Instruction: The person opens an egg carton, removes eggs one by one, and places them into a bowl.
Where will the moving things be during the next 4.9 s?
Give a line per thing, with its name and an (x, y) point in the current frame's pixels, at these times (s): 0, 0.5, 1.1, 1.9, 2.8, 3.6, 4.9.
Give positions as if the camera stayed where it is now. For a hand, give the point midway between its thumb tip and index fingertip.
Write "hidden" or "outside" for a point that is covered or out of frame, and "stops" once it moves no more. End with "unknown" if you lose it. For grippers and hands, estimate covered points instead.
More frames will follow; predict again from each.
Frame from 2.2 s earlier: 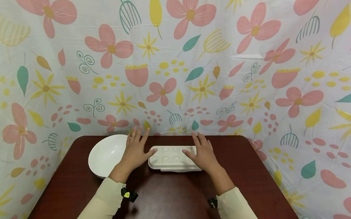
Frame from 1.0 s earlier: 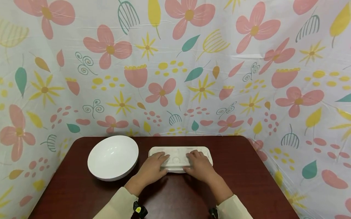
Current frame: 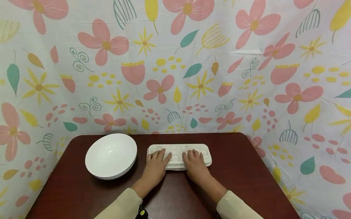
right hand: (192, 160) (192, 157) (189, 156) (189, 156) (188, 158) (190, 160) (200, 157)

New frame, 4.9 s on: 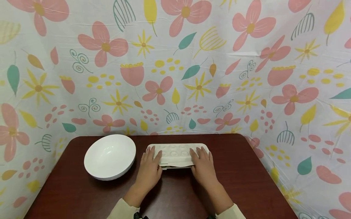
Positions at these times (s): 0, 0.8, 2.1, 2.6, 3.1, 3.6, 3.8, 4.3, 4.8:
left hand: (166, 159) (156, 162) (154, 159) (154, 154) (154, 150) (154, 146) stops
right hand: (198, 158) (215, 158) (215, 158) (218, 153) (217, 149) (215, 145) stops

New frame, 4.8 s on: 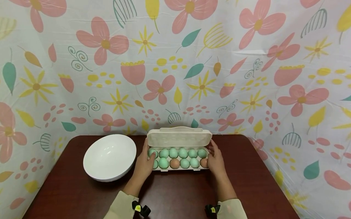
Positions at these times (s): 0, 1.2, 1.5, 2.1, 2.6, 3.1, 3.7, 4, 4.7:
left hand: (156, 145) (156, 144) (156, 145) (156, 146) (156, 146) (157, 146) (157, 148) (158, 149) (161, 153)

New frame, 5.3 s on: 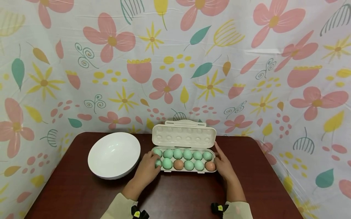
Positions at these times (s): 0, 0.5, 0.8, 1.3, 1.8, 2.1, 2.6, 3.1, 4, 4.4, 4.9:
green egg: (158, 164) (158, 163) (158, 163) (158, 161) (158, 158) (157, 155) (150, 150) (139, 149) (130, 154) (129, 157) (130, 159)
left hand: (165, 163) (165, 162) (165, 162) (166, 160) (167, 156) (165, 153) (158, 148) (146, 147) (137, 151) (136, 156) (136, 158)

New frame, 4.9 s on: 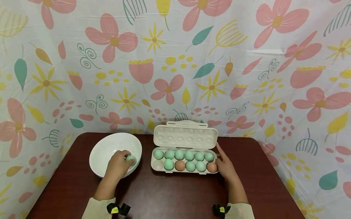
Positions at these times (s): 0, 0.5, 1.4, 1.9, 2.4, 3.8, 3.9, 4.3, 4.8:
green egg: (131, 160) (130, 162) (127, 160) (124, 156) stops
left hand: (138, 158) (134, 161) (133, 159) (132, 153) (139, 150) (171, 158) (173, 159) (175, 160) (176, 163)

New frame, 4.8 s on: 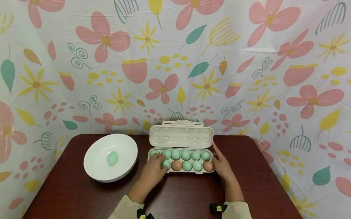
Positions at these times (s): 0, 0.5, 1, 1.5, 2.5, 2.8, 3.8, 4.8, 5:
green egg: (166, 164) (166, 164) (166, 165) (166, 164) (159, 155) (152, 151) (129, 147) (128, 155) (128, 156)
left hand: (172, 163) (173, 163) (173, 163) (172, 163) (166, 154) (160, 150) (136, 145) (135, 153) (136, 154)

